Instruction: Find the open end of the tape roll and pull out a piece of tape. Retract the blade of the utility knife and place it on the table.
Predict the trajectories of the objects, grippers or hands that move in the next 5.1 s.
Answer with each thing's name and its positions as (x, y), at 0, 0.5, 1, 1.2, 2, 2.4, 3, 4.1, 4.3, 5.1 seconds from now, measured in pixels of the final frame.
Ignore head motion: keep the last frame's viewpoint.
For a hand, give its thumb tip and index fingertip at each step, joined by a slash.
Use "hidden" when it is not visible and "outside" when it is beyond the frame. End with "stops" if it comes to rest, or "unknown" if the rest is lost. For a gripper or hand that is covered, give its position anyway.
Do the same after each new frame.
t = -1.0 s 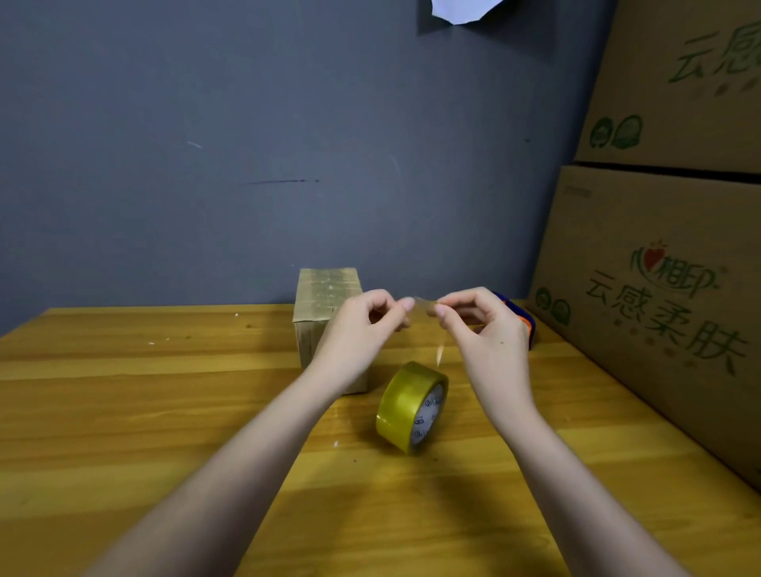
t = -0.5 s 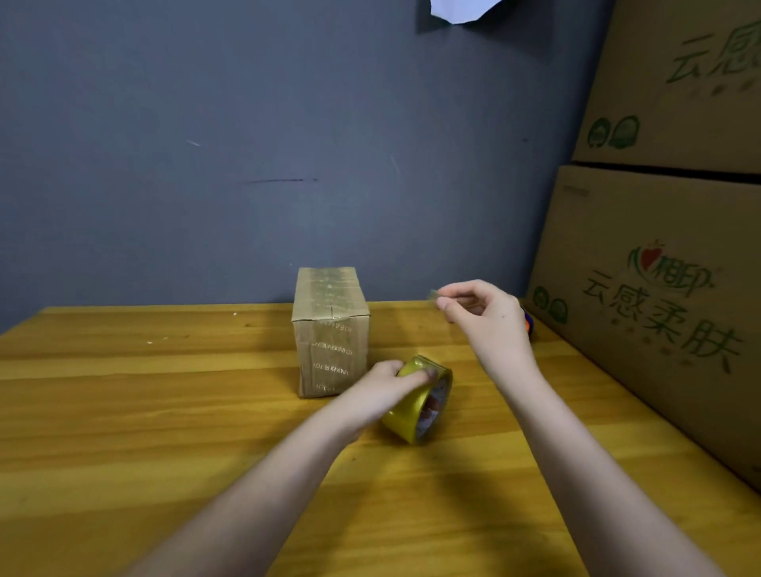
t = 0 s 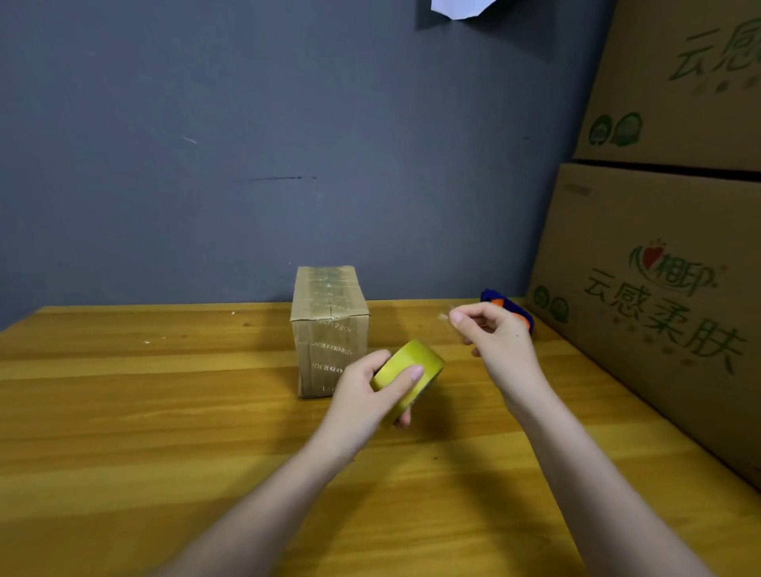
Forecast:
yellowish clear tape roll: (408, 376) (406, 373) (407, 361) (405, 372) (421, 386) (448, 385) (453, 326) (454, 334) stops
black and silver utility knife: hidden (537, 419) (537, 419) (537, 419) (537, 419) (537, 419) (537, 419) (538, 424) (530, 406) (434, 353)
left hand: (420, 367)/(411, 383) (421, 377)/(403, 389) (433, 387)/(415, 357) (441, 400)/(430, 343) (447, 414)/(436, 379) (475, 418)/(462, 378) (465, 343)/(462, 329) (510, 414)/(500, 400) (521, 409)/(500, 396) (424, 390)/(434, 396)
right hand: (453, 312)/(447, 313) (422, 340)/(413, 344) (446, 323)/(432, 317) (416, 317)/(404, 327) (434, 321)/(401, 351) (456, 314)/(423, 353) (477, 325)/(476, 323) (506, 400)/(537, 404) (501, 384)/(524, 401) (429, 345)/(420, 351)

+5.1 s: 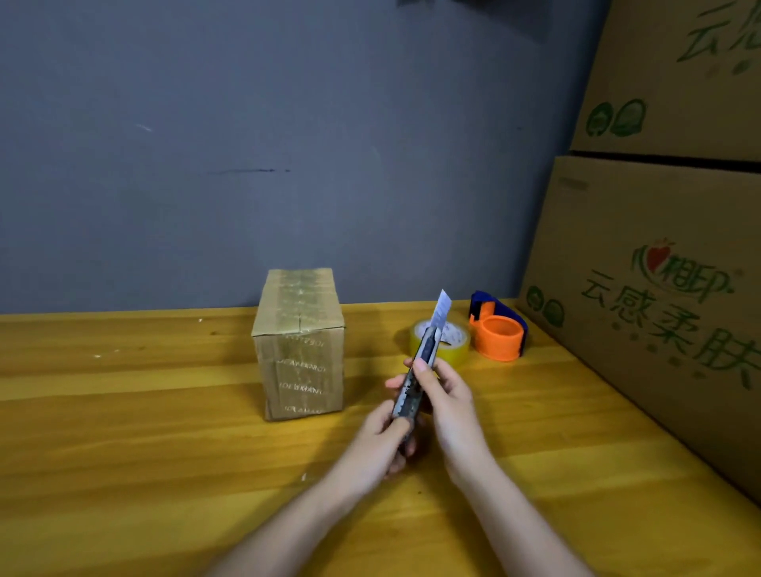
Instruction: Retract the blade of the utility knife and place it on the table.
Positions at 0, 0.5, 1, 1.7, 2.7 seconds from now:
black and silver utility knife: (419, 374) (403, 383) (399, 390) (402, 386) (411, 382)
left hand: (408, 412)/(419, 420) (390, 394)/(422, 419) (392, 396)/(426, 421) (414, 429)/(432, 417) (416, 428)/(408, 415)
right hand: (413, 362)/(403, 368) (386, 387)/(390, 355) (380, 406)/(390, 356) (392, 399)/(385, 377) (396, 391)/(394, 374)

